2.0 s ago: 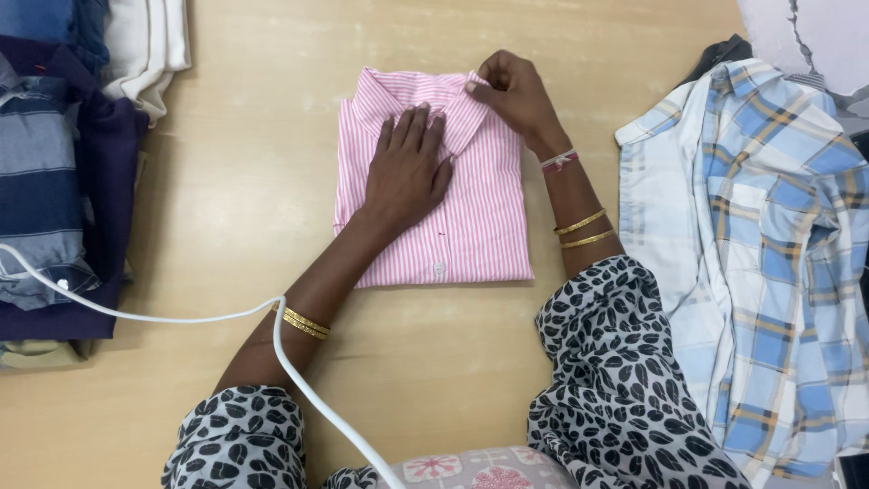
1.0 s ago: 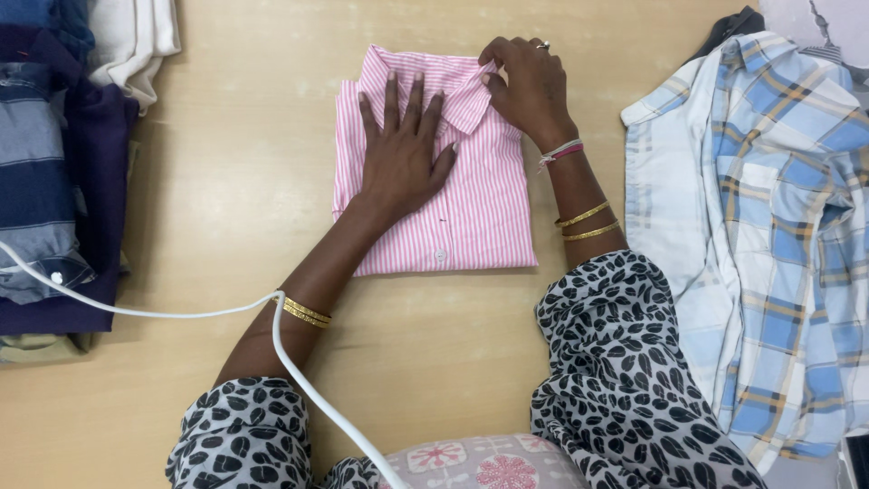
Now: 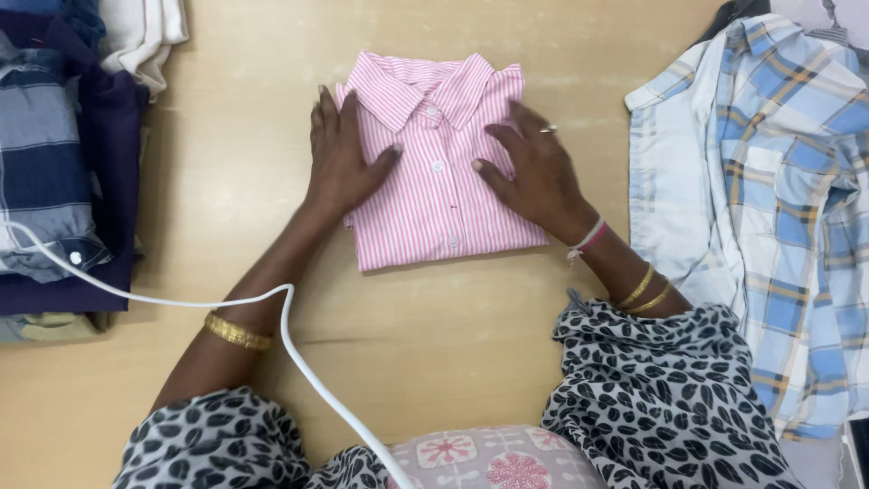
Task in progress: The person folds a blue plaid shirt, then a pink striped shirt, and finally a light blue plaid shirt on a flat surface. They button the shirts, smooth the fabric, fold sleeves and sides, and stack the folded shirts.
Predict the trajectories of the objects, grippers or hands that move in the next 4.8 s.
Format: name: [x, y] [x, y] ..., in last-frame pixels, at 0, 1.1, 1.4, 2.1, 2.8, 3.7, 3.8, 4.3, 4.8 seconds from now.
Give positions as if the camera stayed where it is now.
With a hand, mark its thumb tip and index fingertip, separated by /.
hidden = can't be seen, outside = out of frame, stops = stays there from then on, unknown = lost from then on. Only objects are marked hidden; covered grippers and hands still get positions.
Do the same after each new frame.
pink striped shirt: [439, 163] outside outside outside outside outside outside [76, 199] [76, 199]
left hand: [400, 146]/[351, 87] outside outside outside outside outside outside [132, 272]/[71, 248] [265, 195]/[172, 136]
right hand: [469, 176]/[482, 128] [58, 156]/[18, 50] [112, 189]/[66, 110] [127, 195]/[82, 122] [118, 209]/[69, 135] outside outside [458, 174]/[446, 132] [748, 192]/[783, 177]

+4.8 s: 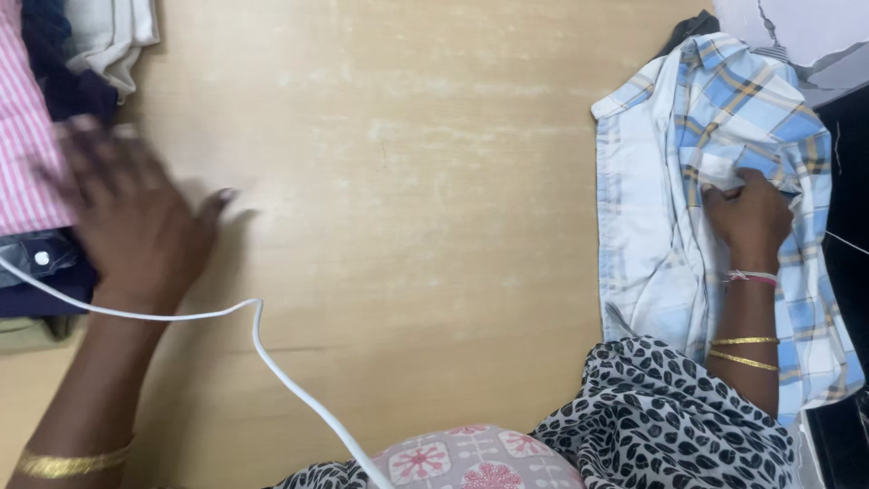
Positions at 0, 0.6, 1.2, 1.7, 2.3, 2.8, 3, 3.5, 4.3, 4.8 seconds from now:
light blue plaid shirt: [713, 211] [710, 221] [710, 231] [643, 218] [556, 201] [564, 202] [518, 209] [434, 166] [381, 205] [376, 200]
left hand: [240, 192]/[143, 131] [405, 133]/[363, 81] [402, 127]/[376, 85] [359, 91]/[344, 51] [383, 118]/[384, 104] [410, 134]/[398, 77] [384, 89]/[382, 71] unknown
right hand: [709, 192]/[739, 178] [718, 199]/[737, 195] [793, 136]/[795, 145] unknown

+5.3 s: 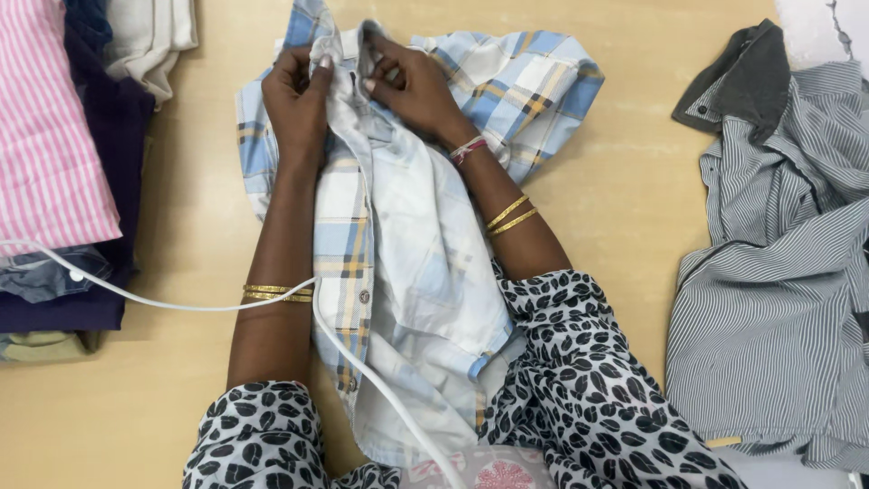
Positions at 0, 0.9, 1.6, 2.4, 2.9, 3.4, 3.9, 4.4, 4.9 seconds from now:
left hand: [328, 63]/[327, 54] [325, 58]/[323, 67] [378, 92]/[372, 80] [373, 86]/[369, 88] [369, 83]/[357, 96] [377, 84]/[361, 97] [372, 82]/[366, 83] [362, 92]/[362, 84] [370, 91]/[368, 85]
right hand: [372, 91]/[374, 55] [393, 68]/[416, 49] [387, 88]/[393, 98] [389, 83]/[389, 92] [388, 90]/[394, 83] [387, 91]/[395, 98] [396, 92]/[387, 76] [379, 86]/[386, 82] [386, 81]/[391, 86]

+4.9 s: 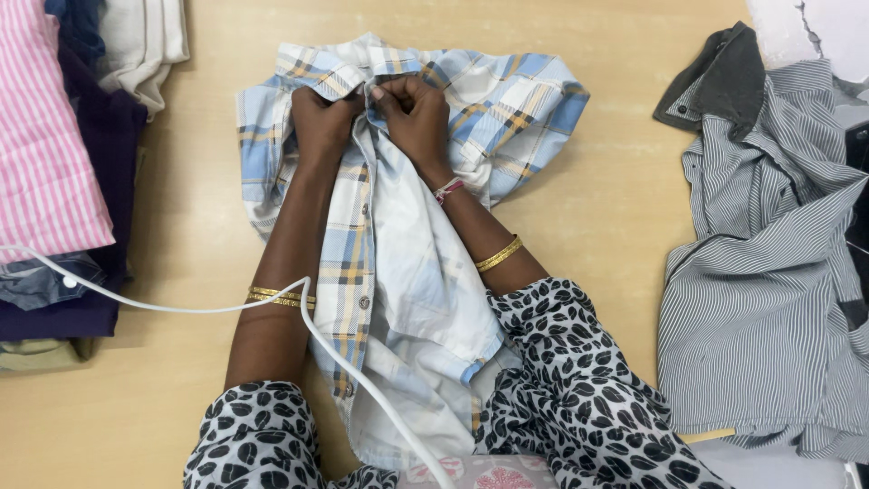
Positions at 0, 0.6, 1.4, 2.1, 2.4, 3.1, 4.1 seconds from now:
light blue plaid shirt: [401, 228] [400, 230] [400, 229] [398, 229] [403, 193] [445, 194] [435, 212]
left hand: [358, 98]/[357, 93] [365, 94]/[363, 91] [358, 94]/[358, 93] [350, 81]/[351, 85] outside outside [393, 67]/[388, 63]
right hand: [374, 88]/[379, 93] [380, 80]/[381, 86] [372, 99]/[377, 93] [353, 106]/[374, 74] [545, 92]/[535, 53] [767, 159]/[766, 147] [387, 42]/[407, 67]

